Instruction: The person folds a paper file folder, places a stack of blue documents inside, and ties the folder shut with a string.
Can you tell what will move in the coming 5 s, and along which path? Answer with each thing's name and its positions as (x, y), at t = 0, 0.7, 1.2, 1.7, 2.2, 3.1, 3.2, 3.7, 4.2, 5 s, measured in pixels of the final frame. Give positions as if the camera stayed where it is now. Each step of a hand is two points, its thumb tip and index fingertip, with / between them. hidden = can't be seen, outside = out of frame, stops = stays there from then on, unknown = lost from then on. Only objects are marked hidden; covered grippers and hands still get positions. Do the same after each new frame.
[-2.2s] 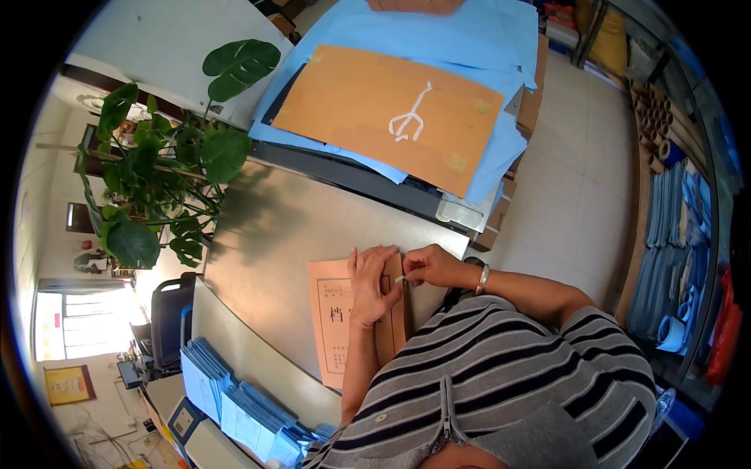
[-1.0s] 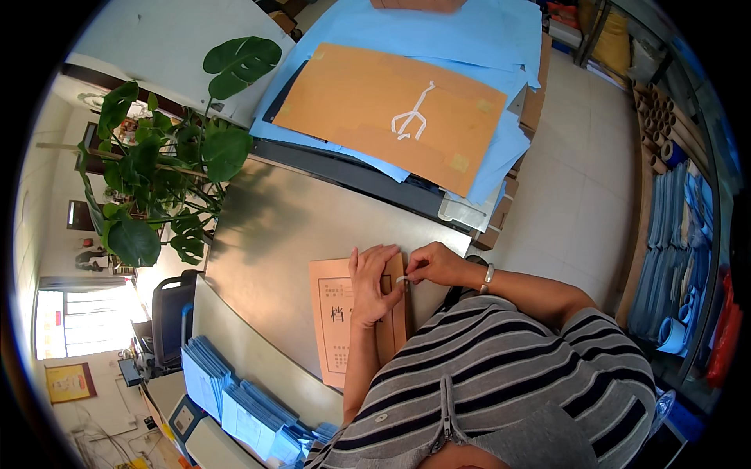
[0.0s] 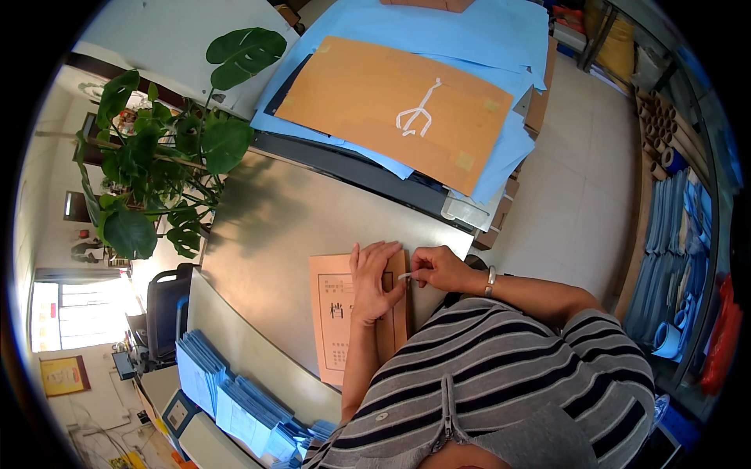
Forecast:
left hand: (402, 285)/(399, 247) (402, 285)/(399, 247) (402, 285)/(399, 247) (403, 284)/(400, 247) (403, 283)/(402, 251) (377, 272)/(368, 268) (382, 272)/(372, 268) (420, 338)/(385, 329) (404, 347)/(361, 348) (398, 345)/(345, 362)
right hand: (413, 276)/(418, 274) (410, 276)/(416, 274) (410, 277)/(416, 276) (414, 279)/(413, 277) (420, 288)/(410, 283) (365, 261)/(354, 243) (371, 269)/(353, 249) (373, 279)/(357, 248) (379, 318)/(351, 321) (341, 361)/(316, 352)

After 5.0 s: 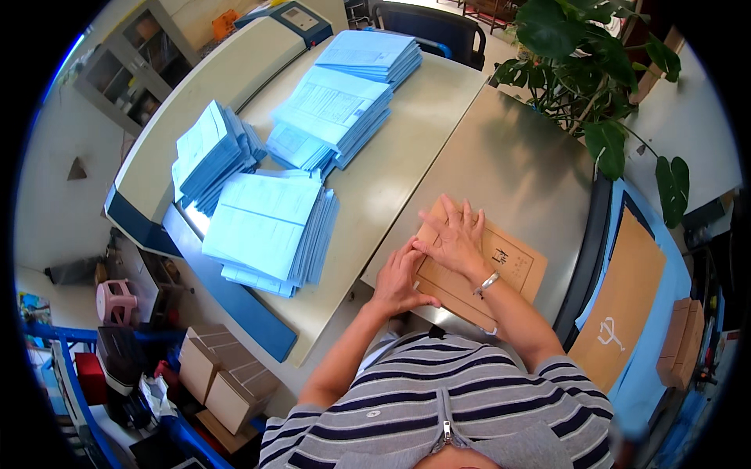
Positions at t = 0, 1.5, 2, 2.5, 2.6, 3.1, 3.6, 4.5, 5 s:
left hand: (438, 306)/(423, 248) (406, 285)/(407, 286) (401, 278)/(404, 279) (402, 279)/(405, 280) (403, 279)/(405, 281) (405, 282)/(408, 284) (404, 287)/(402, 289) stops

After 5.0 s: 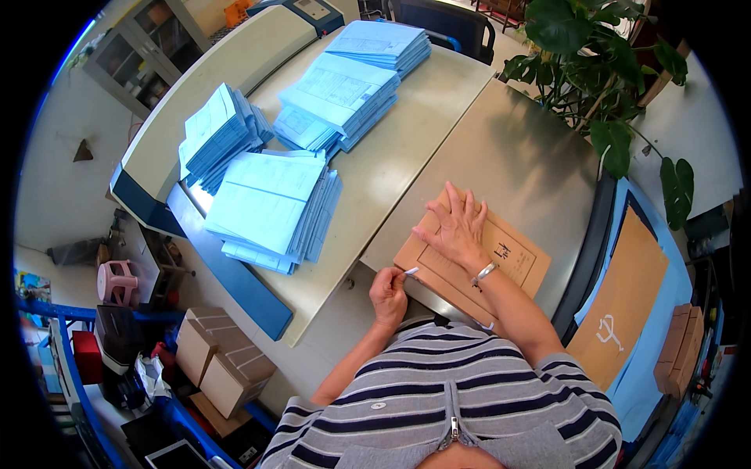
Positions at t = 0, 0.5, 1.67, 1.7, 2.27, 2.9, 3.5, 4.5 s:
brown paper file folder with white ties: (474, 256) (476, 260) (486, 258) (486, 258) (488, 264) (486, 264) (487, 264) (488, 248)
left hand: (401, 272)/(400, 276) (405, 245)/(407, 248) (423, 237)/(425, 239) (424, 239)/(426, 241) (422, 255)/(424, 252) (423, 255)/(422, 255) (424, 251)/(421, 254) (432, 211)/(433, 214)
right hand: (418, 232)/(432, 208) (434, 210)/(451, 194) (452, 204)/(470, 190) (453, 204)/(470, 191) (454, 209)/(472, 195) (453, 211)/(471, 196) (453, 213)/(472, 196) (465, 188)/(484, 182)

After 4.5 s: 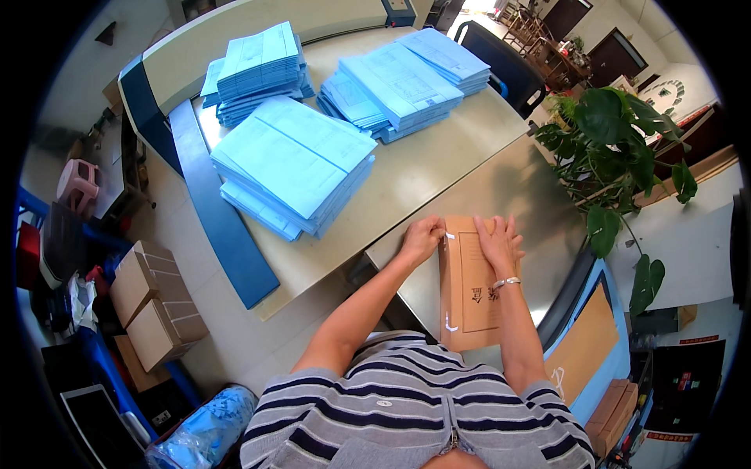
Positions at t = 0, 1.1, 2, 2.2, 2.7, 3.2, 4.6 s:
brown paper file folder with white ties: (479, 281) (481, 286) (481, 287) (480, 288) (481, 288) (486, 290) (472, 316)
left hand: (440, 231)/(440, 233) (440, 242)/(440, 238) (442, 243)/(440, 241) (439, 246)/(440, 246) (430, 253)/(442, 246) (455, 227)/(454, 216) (446, 281)/(447, 249)
right hand: (478, 222)/(493, 223) (462, 230)/(473, 224) (461, 231)/(473, 225) (461, 232)/(472, 226) (461, 232)/(474, 222) (430, 331)/(435, 306) (518, 334)/(518, 323)

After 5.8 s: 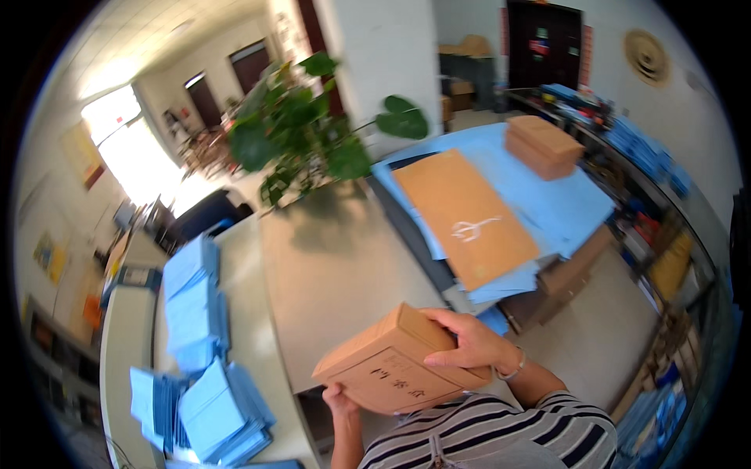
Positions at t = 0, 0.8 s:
brown paper file folder with white ties: (399, 366) (532, 259)
left hand: (336, 389)/(337, 360) (479, 315)/(478, 285)
right hand: (428, 364)/(414, 314) (541, 326)/(541, 284)

